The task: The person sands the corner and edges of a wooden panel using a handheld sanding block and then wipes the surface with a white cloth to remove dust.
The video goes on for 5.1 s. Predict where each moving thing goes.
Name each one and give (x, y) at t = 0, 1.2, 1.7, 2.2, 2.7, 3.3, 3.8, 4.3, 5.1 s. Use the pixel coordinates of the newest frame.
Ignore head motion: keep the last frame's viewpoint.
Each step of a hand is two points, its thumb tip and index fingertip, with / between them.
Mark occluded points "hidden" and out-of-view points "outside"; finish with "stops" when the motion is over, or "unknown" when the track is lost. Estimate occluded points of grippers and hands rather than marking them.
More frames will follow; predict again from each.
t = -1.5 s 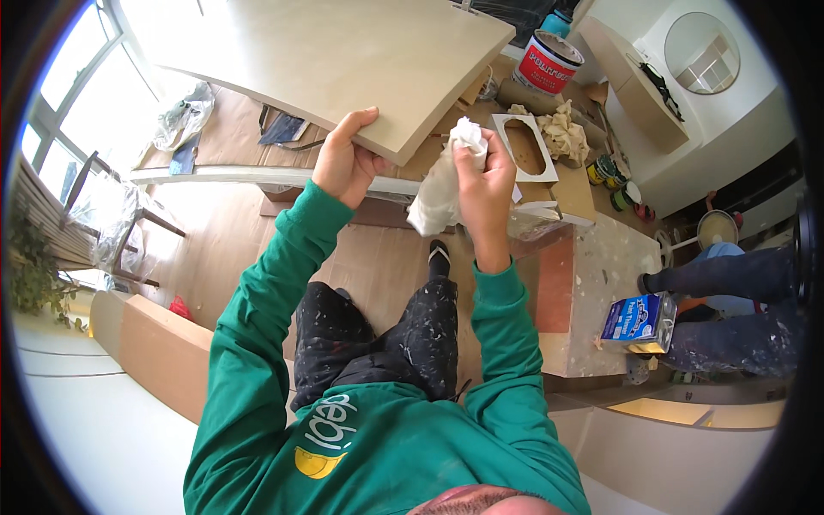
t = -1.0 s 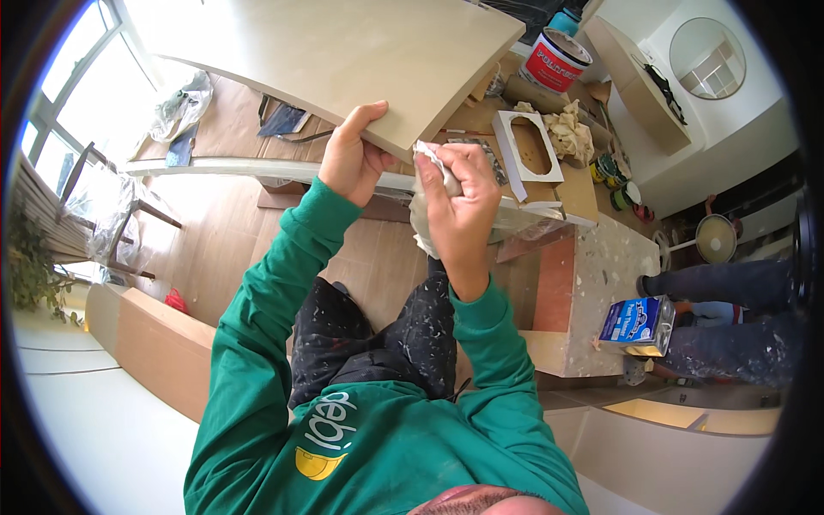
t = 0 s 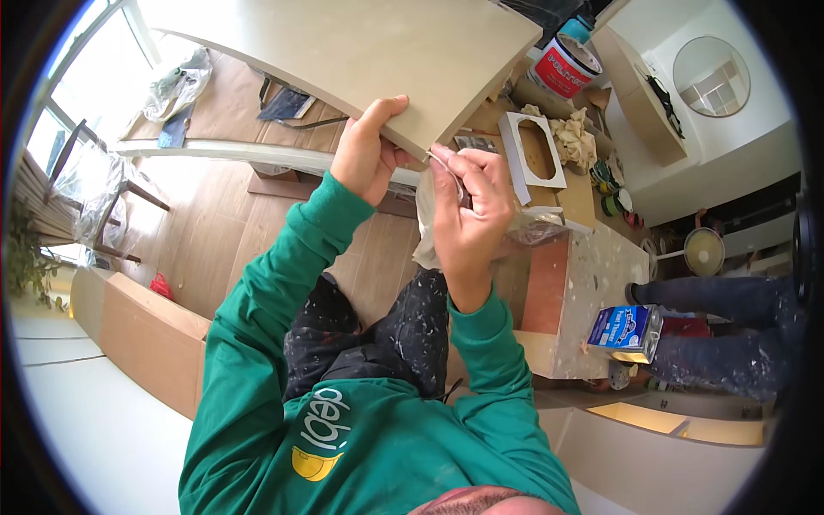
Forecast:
beige wooden cabinet panel: (367, 45) (369, 43) (398, 39) (399, 32) (385, 29) (380, 39) stops
white wiping cloth: (430, 210) (444, 181) (428, 233) (372, 184) (419, 170) (418, 175) (414, 178) stops
mottled dark grey sandpaper sheet: (474, 143) (474, 143) (474, 143) (474, 143) (493, 154) (566, 150) (534, 141) (524, 130) (503, 142)
left hand: (396, 97)/(414, 102) (403, 96)/(416, 102) (393, 85)/(422, 88) (319, 110)/(367, 115) (389, 91)/(407, 94) (386, 94)/(407, 95) (386, 93)/(406, 88) (391, 92)/(415, 90) (392, 91)/(412, 93)
right hand: (440, 160)/(441, 145) (449, 153)/(450, 141) (447, 188)/(449, 180) (464, 170)/(494, 151) (466, 168)/(511, 147) (560, 158)/(582, 127) (463, 115)/(507, 88) (462, 108)/(509, 86) (442, 141)/(491, 107)

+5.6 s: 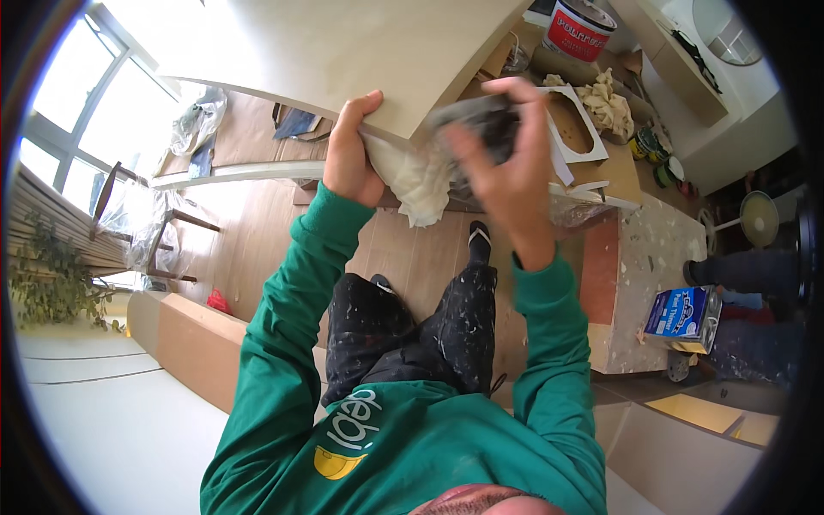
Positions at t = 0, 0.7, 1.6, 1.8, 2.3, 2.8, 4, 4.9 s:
beige wooden cabinet panel: (350, 45) (359, 36) (361, 39) (368, 34) (361, 41) (360, 49) (355, 52) (355, 46)
white wiping cloth: (415, 179) (427, 193) (416, 181) (422, 178) (418, 179) (417, 186) (414, 185) (409, 186)
mottled dark grey sandpaper sheet: (476, 127) (522, 152) (522, 152) (533, 154) (531, 125) (493, 105) (478, 111) (472, 143)
left hand: (373, 90)/(400, 87) (359, 146)/(435, 151) (372, 105)/(404, 96) (382, 99)/(413, 93) (375, 102)/(404, 95) (373, 104)/(402, 96) (373, 100)/(401, 100) (379, 97)/(409, 98)
right hand: (449, 129)/(490, 89) (417, 198)/(433, 163) (504, 164)/(537, 139) (532, 146)/(553, 124) (505, 112)/(523, 85) (450, 104)/(501, 64) (441, 116)/(492, 71) (448, 143)/(495, 98)

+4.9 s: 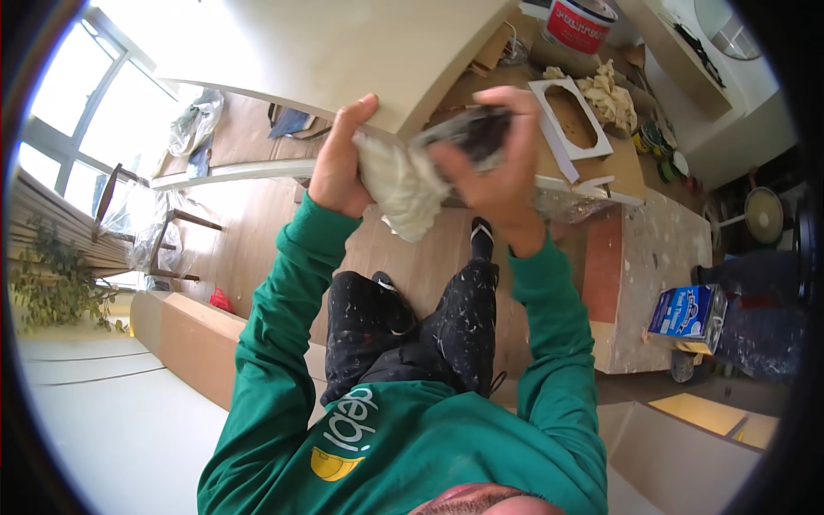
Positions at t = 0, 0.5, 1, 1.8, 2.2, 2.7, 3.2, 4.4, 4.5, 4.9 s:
beige wooden cabinet panel: (341, 42) (341, 29) (345, 27) (310, 34) (303, 30) (320, 30) (316, 25) (327, 19) (325, 18) (332, 32)
white wiping cloth: (400, 184) (401, 180) (513, 88) (403, 238) (349, 91) outside (388, 89) (559, 82) stops
mottled dark grey sandpaper sheet: (463, 138) (520, 137) (520, 137) (520, 137) (520, 137) (520, 137) (520, 137) (520, 137) (513, 143) (589, 41)
left hand: (366, 94)/(399, 94) (323, 122)/(403, 124) (299, 91)/(368, 80) (351, 85)/(375, 83) (344, 86)/(372, 76) (347, 100)/(374, 97) (341, 99)/(365, 94) (343, 142)/(359, 153) (346, 141)/(364, 152) (358, 138)/(378, 156)
right hand: (438, 139)/(487, 91) (455, 142)/(475, 103) (529, 105)/(535, 54) (450, 241)/(392, 226) (363, 126)/(352, 86) outside (405, 104)/(388, 82) (498, 159)/(521, 131) (510, 154)/(529, 131) (598, 45)/(590, 27)

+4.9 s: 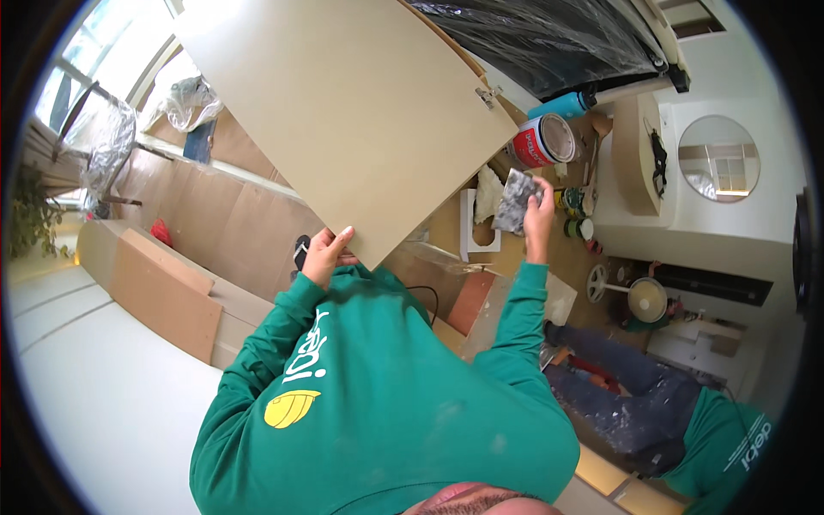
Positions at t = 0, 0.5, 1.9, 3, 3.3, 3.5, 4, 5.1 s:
beige wooden cabinet panel: (354, 116) (367, 120) (366, 127) (369, 116) (372, 110) (379, 110) (375, 128) (373, 140)
mottled dark grey sandpaper sheet: (516, 202) (472, 155) (441, 193) (438, 221) (446, 224) stops
small grey sanding pad: (405, 236) (405, 236) (405, 236) (405, 236) (405, 236) (408, 236) (507, 198) (421, 219)
left hand: (349, 228)/(354, 230) (341, 225)/(346, 228) (351, 222)/(359, 222) (333, 220)/(346, 229) (325, 222)/(340, 226) (329, 218)/(343, 221) (335, 222)/(354, 223) (349, 217)/(367, 221)
right hand: (528, 193)/(533, 178) (466, 159)/(473, 135) (433, 188)/(453, 166) (441, 212)/(449, 201) (397, 239)/(400, 226) (401, 242)/(405, 229) (492, 200)/(492, 184) (405, 250)/(391, 231)

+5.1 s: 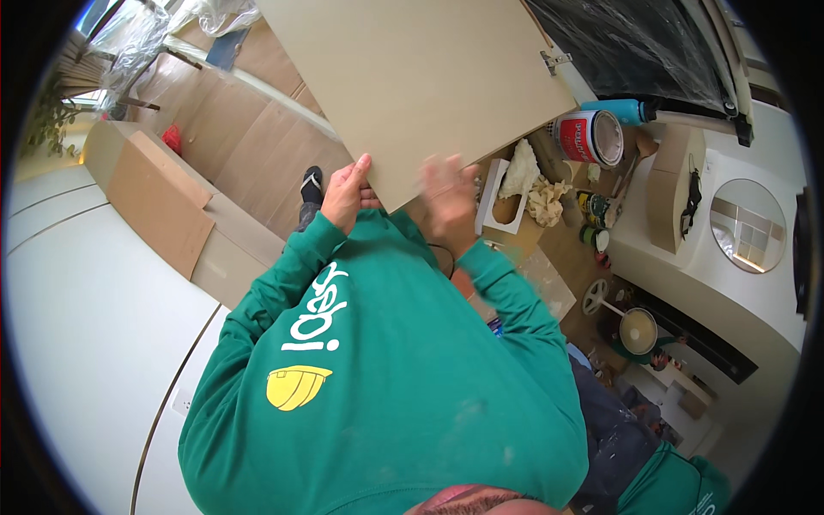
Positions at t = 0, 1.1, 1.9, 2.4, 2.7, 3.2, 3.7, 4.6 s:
beige wooden cabinet panel: (412, 77) (425, 30) (429, 36) (420, 37) (424, 34) (419, 54) (422, 68) (417, 65)
small grey sanding pad: (444, 174) (547, 103) (562, 115) (544, 117) (547, 115) (479, 156) (446, 176) (465, 171)
left hand: (364, 154)/(384, 164) (349, 149)/(366, 149) (372, 160)/(384, 160) (381, 166)/(389, 174) (381, 166)/(389, 173) (388, 168)/(396, 171) (401, 164)/(406, 173) (401, 165)/(407, 175)
right hand: (417, 204)/(408, 180) (534, 118)/(543, 94) (556, 114)/(565, 106) (549, 129)/(552, 105) (550, 127)/(555, 101) (471, 173)/(476, 145) (436, 204)/(427, 178) (450, 199)/(444, 173)

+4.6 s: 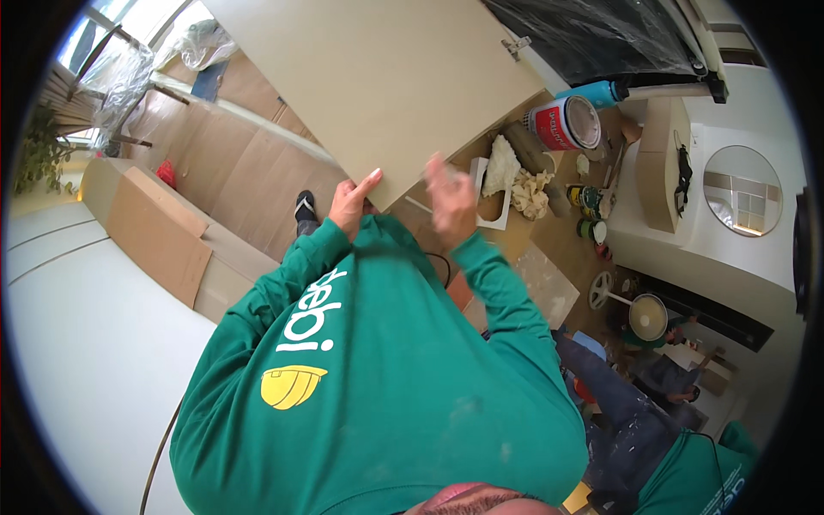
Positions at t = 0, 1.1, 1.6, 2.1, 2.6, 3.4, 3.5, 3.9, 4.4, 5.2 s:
small grey sanding pad: (439, 171) (558, 102) (446, 171) (423, 190) (418, 199) (407, 206) (425, 187) (406, 208) (423, 191) (433, 183)
right hand: (428, 202)/(418, 175) (549, 97)/(564, 95) (436, 163)/(437, 172) (398, 197)/(406, 216) (404, 195)/(407, 208) (399, 194)/(402, 209) (404, 191)/(406, 204) (394, 201)/(402, 216) (399, 198)/(405, 214) (406, 189)/(413, 206)

